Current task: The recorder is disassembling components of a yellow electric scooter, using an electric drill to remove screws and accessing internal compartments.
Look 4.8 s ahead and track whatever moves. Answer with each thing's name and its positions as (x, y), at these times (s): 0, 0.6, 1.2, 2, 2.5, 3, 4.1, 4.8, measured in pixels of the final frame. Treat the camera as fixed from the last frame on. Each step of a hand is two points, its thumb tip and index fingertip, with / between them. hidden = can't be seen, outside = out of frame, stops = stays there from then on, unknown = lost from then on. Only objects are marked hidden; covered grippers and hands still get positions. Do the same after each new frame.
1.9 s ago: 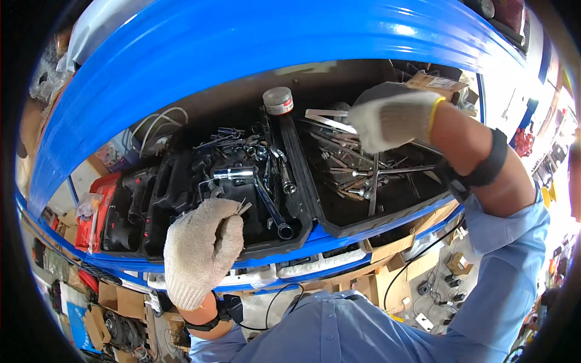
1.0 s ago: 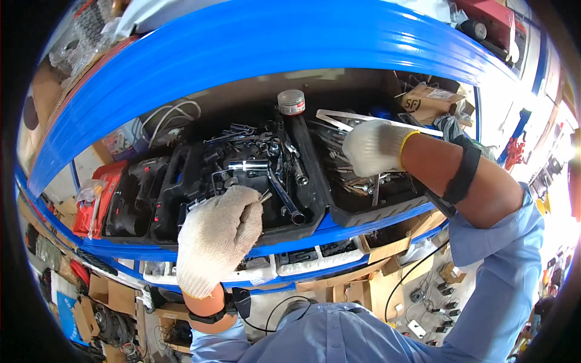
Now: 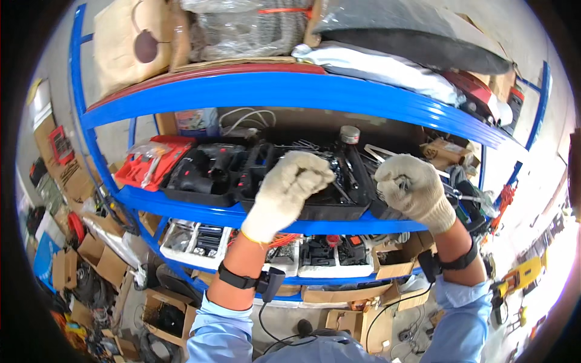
small metal screwdriver bit: (334, 190) (335, 199) (327, 183) (267, 163) hidden hidden hidden hidden
left hand: (320, 176)/(322, 168) (331, 210)/(333, 185) (310, 184)/(311, 175) (260, 169)/(261, 163) (228, 170)/(238, 157) (363, 327)/(363, 322) (447, 353)/(446, 352) (440, 338)/(437, 337)
right hand: (385, 184)/(385, 181) (340, 211)/(339, 191) (366, 191)/(367, 184) (403, 175)/(402, 175) (393, 334)/(394, 330) unknown

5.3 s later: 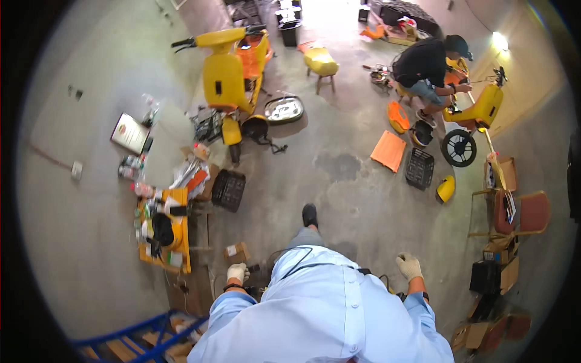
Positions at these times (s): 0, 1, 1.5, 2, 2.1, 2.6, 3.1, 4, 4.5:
small metal screwdriver bit: hidden (288, 44) (287, 8) (263, 18) (262, 22) hidden hidden (233, 39) (235, 39)
left hand: (246, 265)/(249, 268) (286, 46)/(286, 47) (283, 8)/(284, 9) (233, 43)/(234, 46) (228, 47)/(227, 51) (254, 41)/(243, 43) (255, 53)/(237, 53) (253, 49)/(246, 51) (251, 50)/(242, 52)
right hand: (400, 260)/(401, 257) (379, 82)/(381, 83) (289, 8)/(286, 8) (265, 14)/(267, 18) (264, 19)/(267, 23) (257, 39)/(262, 41) (269, 57)/(269, 58) (236, 36)/(233, 40) (237, 37)/(233, 42)

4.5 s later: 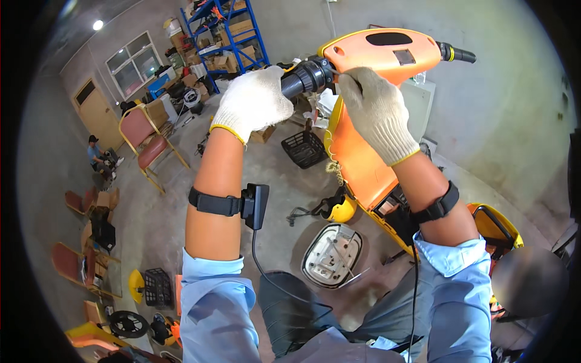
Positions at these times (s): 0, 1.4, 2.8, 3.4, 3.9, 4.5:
blue cordless drill: outside outside outside hidden hidden (381, 288)
left hand: (278, 106)/(275, 85) (295, 100)/(286, 85) (336, 202)/(344, 199) (346, 220)/(347, 218) (385, 220)/(382, 225) (361, 222)/(370, 222)
right hand: (348, 80)/(352, 83) (362, 80)/(364, 73) outside (411, 346)/(410, 347) (435, 307)/(438, 303) (462, 243)/(468, 224)

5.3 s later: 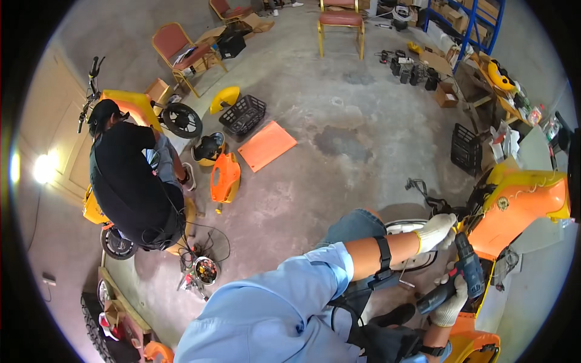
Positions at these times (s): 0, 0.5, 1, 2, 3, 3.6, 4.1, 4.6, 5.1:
blue cordless drill: (465, 270) (504, 269) (479, 273) (476, 272) (454, 269) (454, 257) (459, 275) (446, 282) (457, 269)
left hand: (461, 219)/(460, 233) (490, 209)/(489, 224) (483, 228)/(481, 237) (486, 222)/(482, 232) (472, 231)/(464, 239) (450, 277)/(448, 270) (434, 279)/(441, 268) (443, 268)/(446, 265) (436, 272)/(439, 266)
right hand: (464, 278)/(463, 267) (488, 276)/(478, 264) (447, 277)/(455, 268) (442, 272)/(455, 263) (440, 271)/(459, 255) (442, 277)/(469, 252) (463, 290)/(467, 289) (427, 305)/(428, 305) (460, 280)/(466, 278)

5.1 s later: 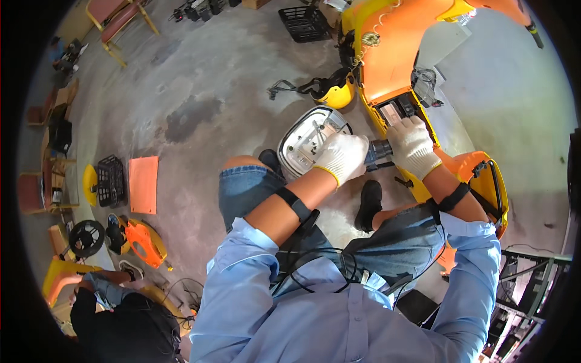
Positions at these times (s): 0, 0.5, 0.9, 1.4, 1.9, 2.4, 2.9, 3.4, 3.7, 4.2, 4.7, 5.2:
blue cordless drill: (376, 152) (376, 140) (362, 138) (349, 139) (363, 133) (380, 140) (392, 155) (377, 160) (384, 148) (383, 155) (383, 163) (381, 170)
left hand: (360, 159)/(358, 151) (367, 162)/(353, 147) (360, 161)/(347, 143) (363, 146)/(359, 136) (381, 148)/(373, 135) (396, 154)/(389, 147) (392, 112)/(391, 121) (382, 110)/(386, 123) (368, 102)/(370, 110) (367, 105)/(373, 113) (372, 109)/(377, 120) (378, 109)/(381, 118)
right hand: (391, 147)/(396, 140) (398, 123)/(398, 120) (387, 123)/(386, 116) (362, 163)/(368, 133) (377, 151)/(384, 129) (391, 149)/(399, 131) (374, 164)/(373, 153) (356, 163)/(358, 147) (361, 156)/(365, 145) (362, 181)/(362, 159) (360, 174)/(357, 157) (356, 168)/(355, 149)

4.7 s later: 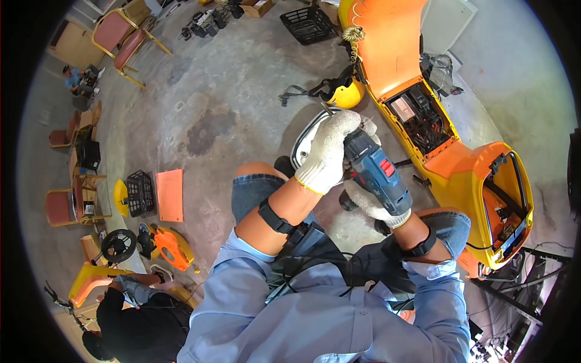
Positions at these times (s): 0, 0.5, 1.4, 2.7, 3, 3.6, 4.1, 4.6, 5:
blue cordless drill: (376, 173) (375, 181) (369, 182) (429, 126) (427, 145) (422, 153) (418, 152) (407, 163) (400, 172)
small metal screwdriver bit: hidden hidden hidden hidden (366, 88) (373, 102) (363, 101) (347, 121) (344, 127)
left hand: (354, 116)/(363, 127) (357, 117)/(364, 125) (354, 117)/(373, 121) (331, 99)/(338, 93) (345, 84)/(351, 58) (354, 96)/(359, 65) (386, 120)/(372, 71) (409, 136)/(403, 104) (406, 143)/(400, 128)
right hand: (355, 185)/(350, 168) (354, 177)/(354, 156) (364, 168)/(369, 158) (399, 142)/(403, 120) (405, 178)/(402, 143) (410, 201)/(389, 161) (409, 195)/(387, 162) (397, 192)/(370, 156) (402, 209)/(375, 194)

